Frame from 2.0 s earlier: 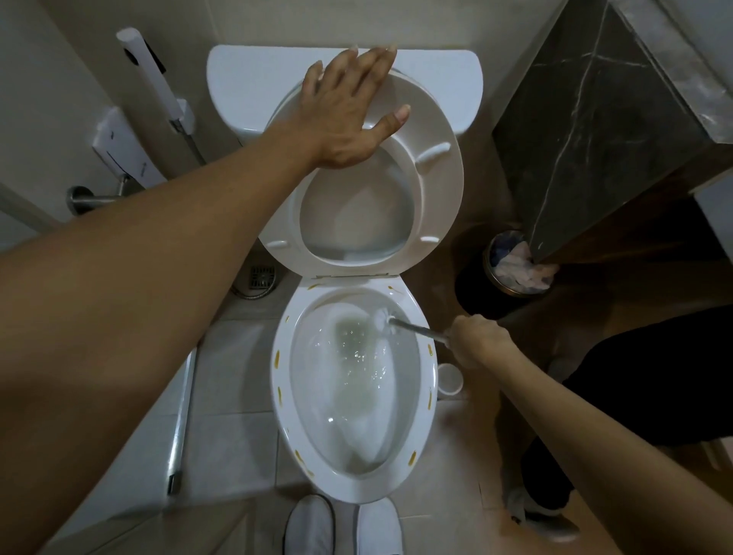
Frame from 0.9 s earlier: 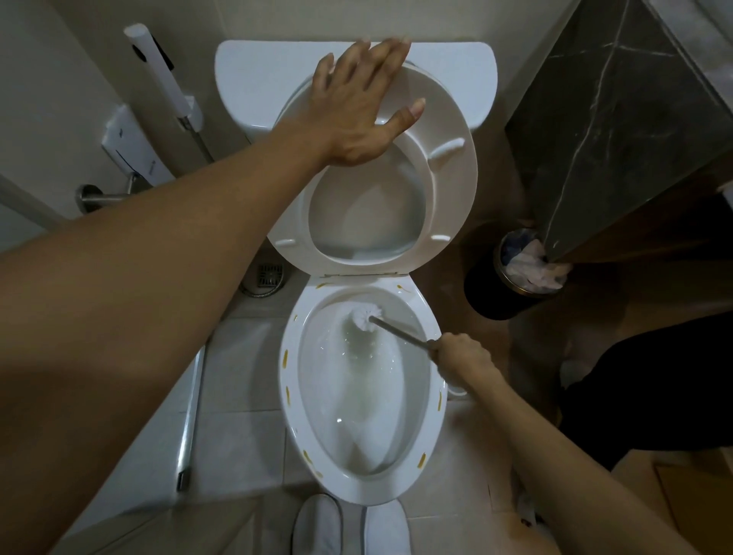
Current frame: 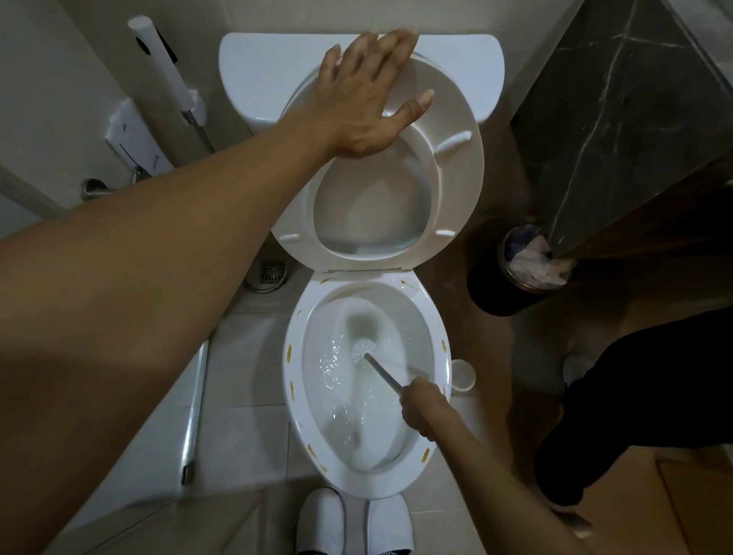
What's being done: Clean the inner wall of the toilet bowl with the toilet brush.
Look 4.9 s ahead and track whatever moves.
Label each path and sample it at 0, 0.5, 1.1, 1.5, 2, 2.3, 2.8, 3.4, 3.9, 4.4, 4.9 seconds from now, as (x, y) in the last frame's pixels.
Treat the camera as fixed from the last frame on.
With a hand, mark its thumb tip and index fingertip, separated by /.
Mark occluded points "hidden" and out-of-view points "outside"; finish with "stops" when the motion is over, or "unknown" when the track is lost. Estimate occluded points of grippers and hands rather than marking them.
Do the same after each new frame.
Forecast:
toilet brush with metal handle: (387, 378) (390, 373) (423, 382) (429, 370) (384, 388) (373, 346) (404, 353) (416, 355) (396, 352) (371, 340) (378, 334)
left hand: (421, 98)/(408, 30) (421, 99)/(408, 31) (420, 96)/(407, 28) (421, 97)/(408, 31) (422, 97)/(408, 30) (421, 96)/(409, 28) (420, 99)/(409, 27) (424, 98)/(407, 26) (393, 86)/(380, 17) (234, 169)/(223, 132) (260, 160)/(246, 130)
right hand: (411, 399)/(412, 397) (419, 387)/(420, 387) (464, 375)/(462, 379) (472, 371)/(472, 376) (421, 381)/(423, 384) (403, 358)/(399, 357) (430, 374)/(431, 375) (457, 379)/(449, 379) (432, 380)/(427, 383) (410, 368)/(393, 377) (410, 360)/(408, 356)

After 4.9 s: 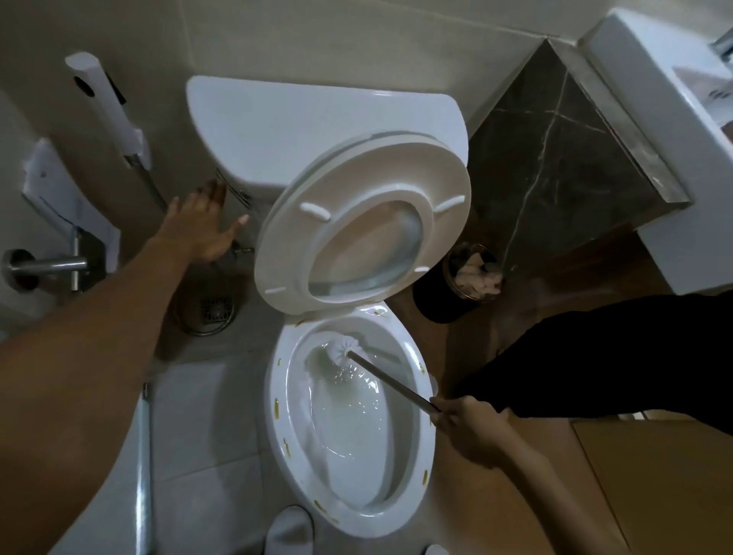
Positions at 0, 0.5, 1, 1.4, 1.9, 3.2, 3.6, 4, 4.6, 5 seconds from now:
toilet brush with metal handle: (394, 383) (387, 375) (389, 391) (370, 399) (354, 403) (360, 402) (359, 401) (357, 405) stops
right hand: (434, 406)/(424, 400) (426, 395)/(417, 390) (430, 412)/(421, 401) (407, 424)/(400, 411) (386, 427)/(383, 413) (392, 425)/(389, 408) (391, 424)/(388, 408) (392, 427)/(389, 412) (391, 428)/(388, 411) (397, 428)/(392, 415)

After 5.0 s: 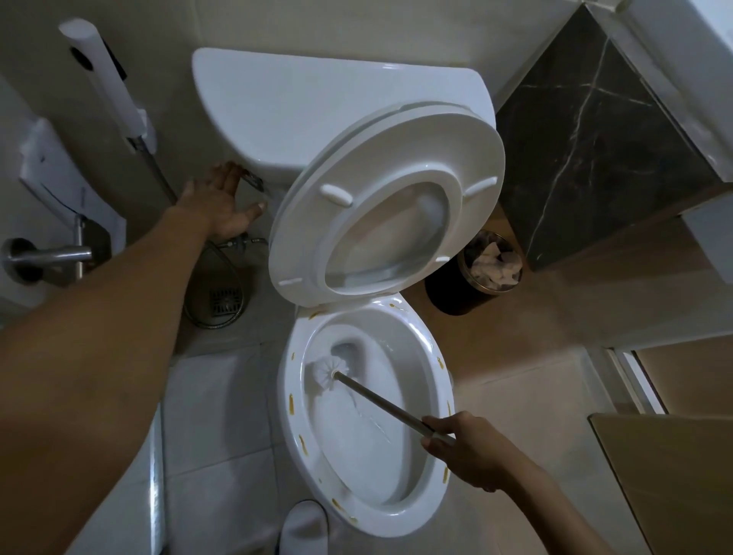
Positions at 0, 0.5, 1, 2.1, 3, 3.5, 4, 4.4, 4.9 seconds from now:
toilet brush with metal handle: (384, 404) (389, 401) (403, 401) (462, 402) (465, 415) (459, 405) (455, 377) stops
left hand: (262, 203)/(235, 164) (241, 215)/(214, 175) (376, 143)/(347, 84) (525, 186)/(519, 136) (510, 201)/(513, 146) (514, 202)/(513, 146) (523, 205)/(520, 144) stops
right hand: (424, 428)/(416, 414) (440, 425)/(426, 416) (493, 451)/(482, 447) (632, 464)/(600, 436) (540, 449)/(531, 446) (524, 420)/(532, 412) (523, 372)/(517, 357) (521, 381)/(533, 355) (521, 393)/(535, 354)

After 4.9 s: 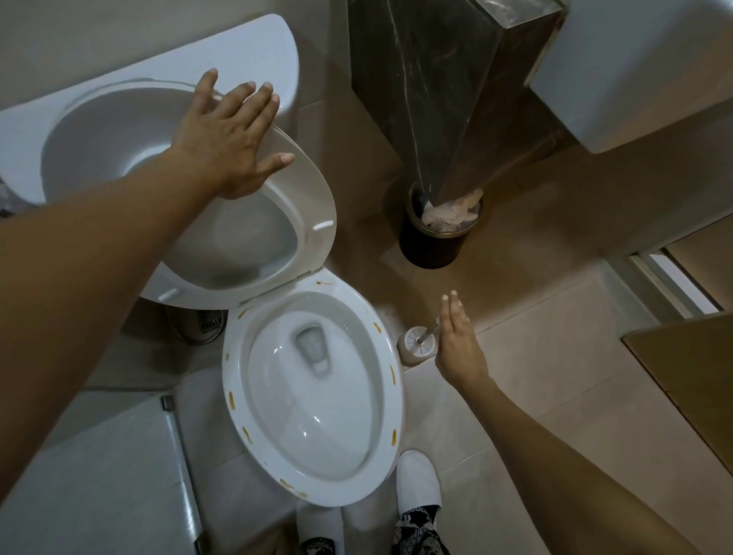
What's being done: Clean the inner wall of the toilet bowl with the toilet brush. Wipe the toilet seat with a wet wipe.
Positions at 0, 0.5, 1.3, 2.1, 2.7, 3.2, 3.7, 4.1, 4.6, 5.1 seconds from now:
left hand: (292, 151)/(275, 85) (292, 148)/(273, 83) (194, 103)/(140, 46) outside unknown
right hand: (443, 341)/(449, 295) (441, 332)/(451, 291) (405, 191)/(416, 145) outside outside outside outside outside outside outside

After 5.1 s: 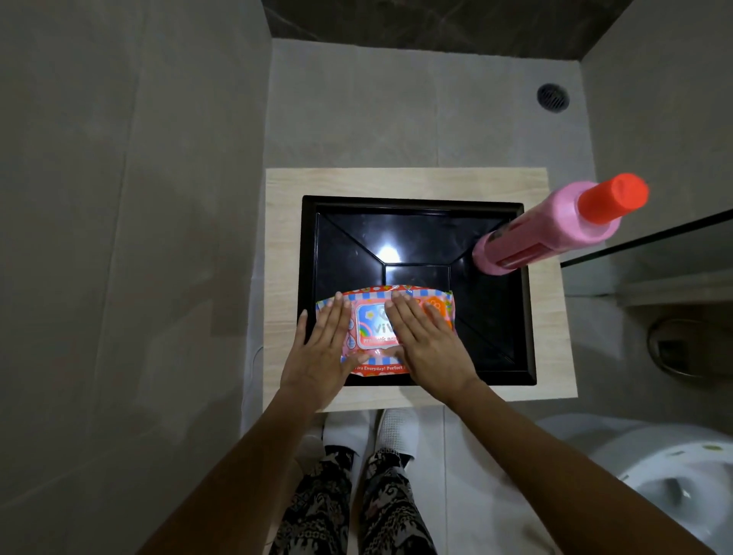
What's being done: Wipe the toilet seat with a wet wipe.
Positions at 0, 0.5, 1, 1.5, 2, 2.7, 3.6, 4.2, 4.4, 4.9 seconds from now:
white wet wipe: hidden hidden hidden hidden hidden hidden (397, 322) (425, 294) (438, 240) (446, 307)
left hand: (365, 351)/(341, 309) (368, 351)/(342, 296) (374, 351)/(350, 290) (386, 343)/(367, 287) (387, 345)/(365, 288) (392, 344)/(367, 289) (400, 342)/(371, 287) (392, 340)/(370, 281) (394, 341)/(372, 282) (409, 310)/(385, 244)
right hand: (392, 344)/(397, 304) (393, 308)/(399, 289) (400, 272)/(397, 244) (405, 319)/(404, 299) (400, 337)/(403, 335) (405, 337)/(412, 328) (408, 328)/(415, 322) (455, 266)/(450, 260) (480, 240)/(475, 235) (453, 361)/(459, 321)

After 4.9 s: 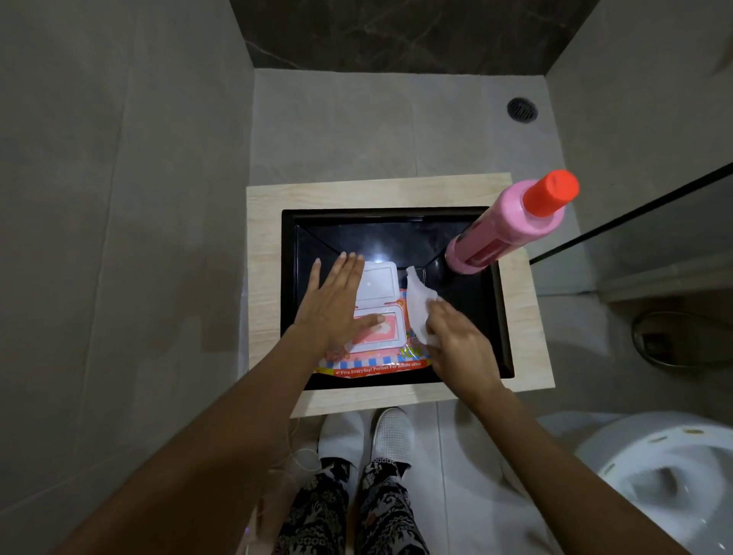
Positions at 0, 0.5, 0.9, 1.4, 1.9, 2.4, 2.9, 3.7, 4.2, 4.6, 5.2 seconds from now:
white wet wipe: (420, 306) (428, 318) (428, 325) (431, 327) (501, 350) (640, 464) outside outside outside outside outside
left hand: (384, 310)/(359, 250) (388, 355)/(370, 327) (389, 379)/(369, 343) (394, 382)/(376, 333) (444, 356)/(417, 327) (597, 435)/(541, 395) outside/(653, 511) outside/(615, 536) outside/(600, 529) outside/(595, 526) outside/(595, 525)
right hand: (430, 358)/(433, 318) (451, 381)/(435, 347) (436, 390)/(430, 343) (431, 396)/(423, 339) (534, 412)/(525, 350) (638, 541)/(644, 487) outside outside outside outside outside

